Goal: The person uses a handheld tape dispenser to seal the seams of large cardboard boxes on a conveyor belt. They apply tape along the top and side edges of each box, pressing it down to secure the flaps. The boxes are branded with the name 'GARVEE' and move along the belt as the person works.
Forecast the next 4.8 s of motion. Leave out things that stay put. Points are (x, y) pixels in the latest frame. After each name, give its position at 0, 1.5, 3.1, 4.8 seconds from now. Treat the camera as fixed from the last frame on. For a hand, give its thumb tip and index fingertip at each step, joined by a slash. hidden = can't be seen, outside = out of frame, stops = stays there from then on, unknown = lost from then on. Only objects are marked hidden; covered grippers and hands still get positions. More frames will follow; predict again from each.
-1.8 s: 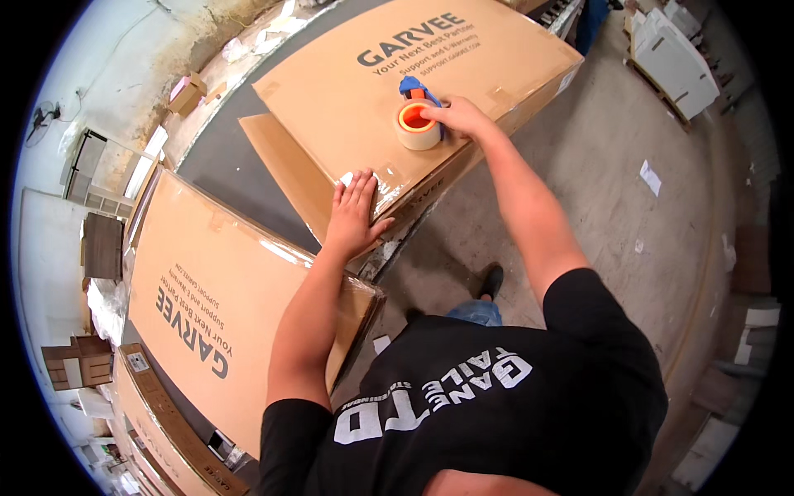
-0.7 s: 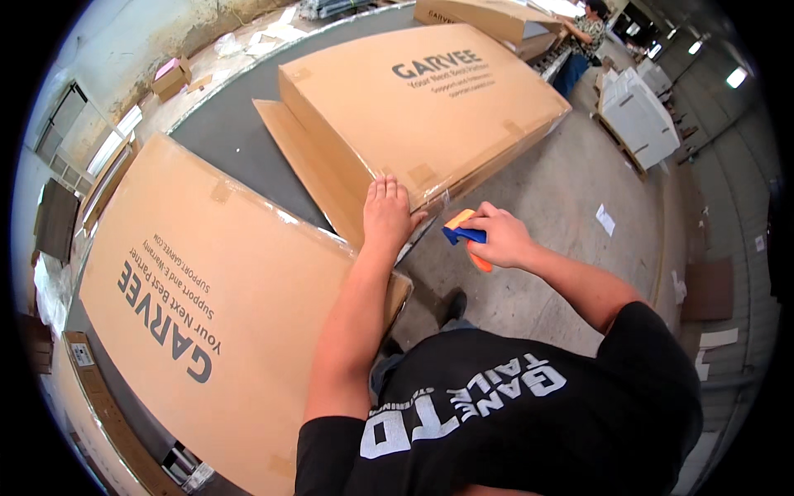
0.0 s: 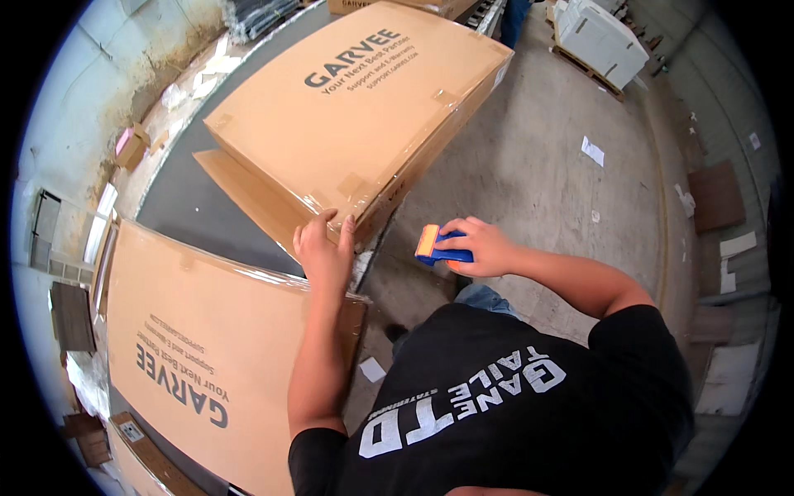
blue and orange tape dispenser: (442, 247) (426, 178) (523, 71) (500, 90)
large GARVEE cardboard box: (354, 118) (388, 100) (406, 84) (357, 142)
left hand: (350, 219)/(337, 218) (340, 255)/(339, 261) (438, 171)/(423, 186) (278, 253)/(265, 287)
right hand: (456, 264)/(438, 247) (463, 185)/(446, 185) (541, 80)/(534, 80) (504, 83)/(496, 87)

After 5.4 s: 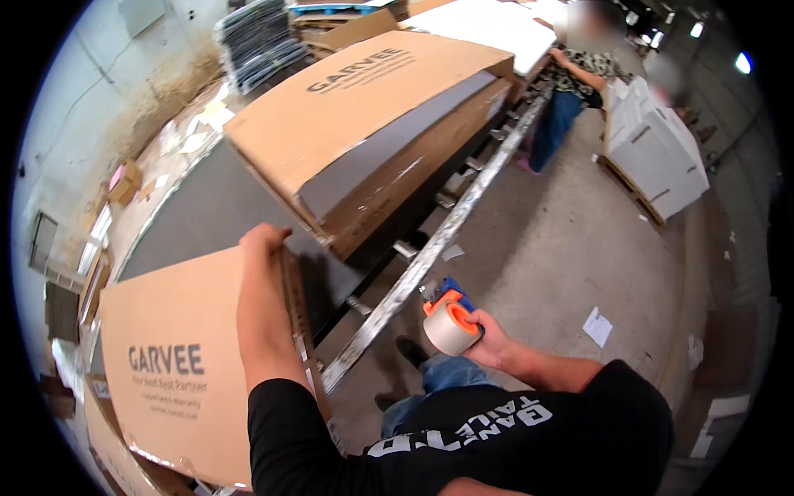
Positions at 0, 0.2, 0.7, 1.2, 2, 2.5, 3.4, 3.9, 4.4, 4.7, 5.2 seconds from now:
blue and orange tape dispenser: (450, 319) (483, 330) (472, 350) (383, 367) (365, 464) (359, 434) (417, 316) (379, 404) (343, 456) (336, 458) (340, 467)
large GARVEE cardboard box: (198, 366) (193, 375) (265, 418) (257, 408) (254, 417) (248, 403) (233, 412) (225, 414) (231, 388) (232, 383) (234, 381)
left hand: (291, 232)/(272, 233) (287, 249)/(274, 248) (380, 429)/(339, 405) (356, 434)/(310, 417) (333, 470)/(287, 457) (337, 458)/(302, 440) (356, 383)/(324, 355) (335, 393)/(321, 352) (366, 364)/(367, 350) (346, 395)/(342, 381) (342, 421)/(346, 407)
right hand: (467, 317)/(441, 312) (499, 329)/(474, 320) (486, 349)/(467, 326) (384, 373)/(372, 354) (375, 472)/(357, 455) (375, 446)/(365, 434) (424, 307)/(396, 297) (389, 402)/(374, 377) (352, 463)/(353, 435) (342, 465)/(346, 439) (345, 473)/(350, 449)

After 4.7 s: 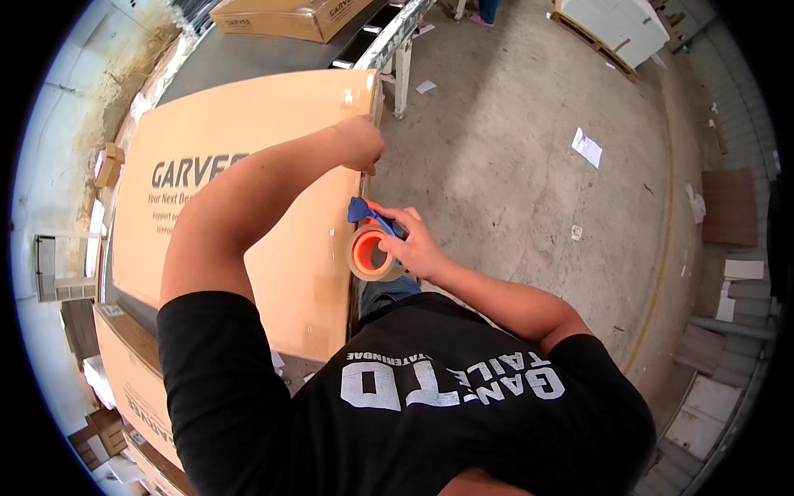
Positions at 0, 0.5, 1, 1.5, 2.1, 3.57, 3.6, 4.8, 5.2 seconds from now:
blue and orange tape dispenser: (373, 242) (380, 252) (324, 294) (387, 297) (362, 319) (493, 188) (493, 178) (451, 32) (403, 31)
large GARVEE cardboard box: (248, 205) (249, 183) (252, 174) (250, 181) (235, 186) (266, 195) (267, 197) (307, 184) (299, 174)
left hand: (368, 176)/(361, 166) (369, 193)/(371, 183) (364, 270)/(386, 242) (348, 260)/(366, 226) (325, 277)/(326, 249) (164, 301)/(172, 319) (166, 308)/(175, 326) (354, 419)/(377, 429) (404, 422)/(434, 422)
right hand: (382, 246)/(379, 212) (388, 252)/(385, 221) (325, 306)/(318, 285) (395, 300)/(389, 271) (372, 329)/(357, 313) (509, 188)/(490, 179) (509, 180)/(489, 171) (466, 22)/(445, 27) (419, 27)/(410, 17)

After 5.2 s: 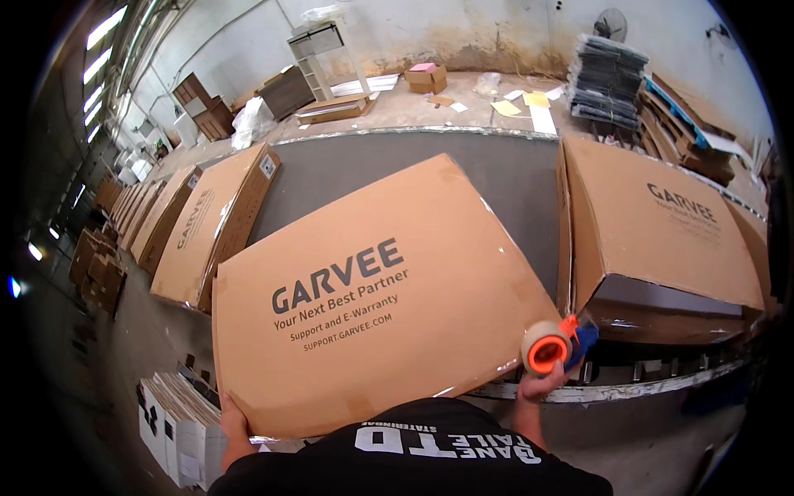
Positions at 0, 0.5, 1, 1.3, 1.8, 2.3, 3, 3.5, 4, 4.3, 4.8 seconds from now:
blue and orange tape dispenser: (555, 345) (525, 194) (497, 236) (530, 382) (460, 454) (407, 422) (425, 405) (382, 421) (330, 376) (348, 342) (424, 424)
large GARVEE cardboard box: (372, 304) (371, 288) (375, 301) (365, 318) (372, 265) (368, 267) (372, 259) (381, 259) (367, 254) (382, 244) (371, 243)
left hand: (225, 391)/(232, 411) (305, 439)/(312, 447) (415, 396)/(418, 402) (405, 454)/(397, 417) (344, 351)/(364, 315) (338, 348)/(357, 316) (369, 362)/(386, 332) (332, 329)/(351, 298) (328, 335)/(336, 292) (335, 325)/(354, 307) (400, 342)/(423, 326)
right hand: (557, 363)/(580, 342) (531, 200)/(546, 184) (517, 232)/(494, 223) (551, 381)/(529, 372) (478, 462)/(469, 445) (413, 434)/(431, 406) (417, 417)/(431, 403) (373, 423)/(388, 417) (321, 380)/(339, 373) (336, 355)/(349, 347) (429, 431)/(446, 412)

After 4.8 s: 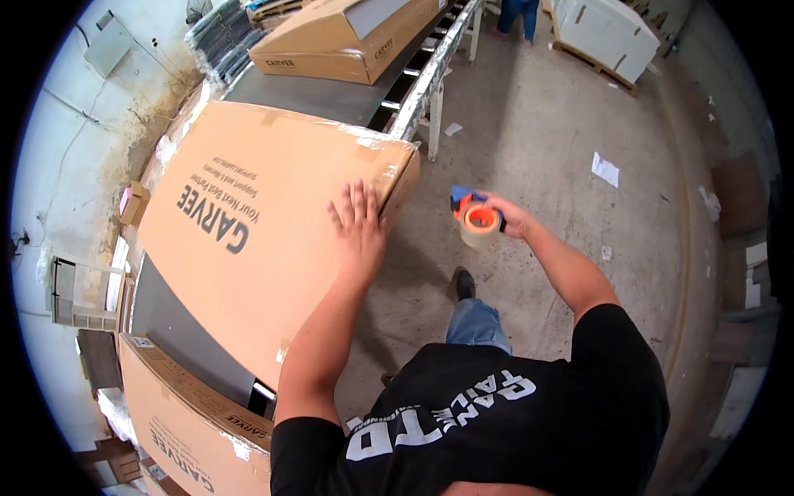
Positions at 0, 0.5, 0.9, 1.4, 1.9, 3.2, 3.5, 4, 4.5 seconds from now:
blue and orange tape dispenser: (476, 216) (414, 190) (413, 282) (430, 181) (381, 295) (294, 352) (286, 338) (333, 390) (274, 355)
large GARVEE cardboard box: (273, 223) (270, 205) (272, 178) (267, 205) (273, 224) (268, 215) (269, 214) (268, 219) (255, 211)
left hand: (383, 220)/(368, 187) (384, 220)/(359, 191) (375, 216)/(353, 185) (393, 223)/(364, 182) (440, 197)/(427, 195) (345, 324)/(353, 303) (338, 320)/(344, 279) (326, 321)/(332, 287) (316, 326)/(318, 280)
right hand: (483, 207)/(465, 196) (416, 175)/(393, 181) (439, 291)/(414, 290) (430, 166)/(402, 169) (390, 304)/(392, 267) (298, 354)/(300, 324) (286, 333)/(292, 309) (344, 395)/(334, 367) (281, 348)/(279, 321)

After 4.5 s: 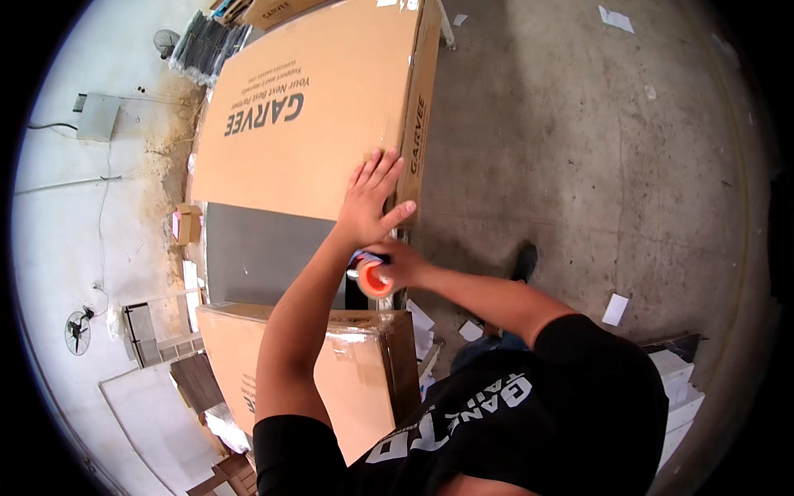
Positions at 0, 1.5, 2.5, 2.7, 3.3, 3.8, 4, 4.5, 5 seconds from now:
blue and orange tape dispenser: (372, 273) (610, 125) outside outside outside outside outside outside outside
large GARVEE cardboard box: (316, 118) (266, 31) stops
large GARVEE cardboard box: (285, 10) (285, 10) outside outside outside outside outside outside (369, 20)
left hand: (410, 206)/(398, 160) (404, 20)/(376, 22) (343, 28)/(334, 32) (354, 31)/(348, 34) (372, 64)/(341, 68) (403, 3)/(367, 1) (408, 8)/(382, 1) (346, 9)/(326, 13) (280, 29)/(276, 47)
right hand: (378, 261)/(369, 235) (618, 128)/(616, 111) outside outside outside outside outside outside outside

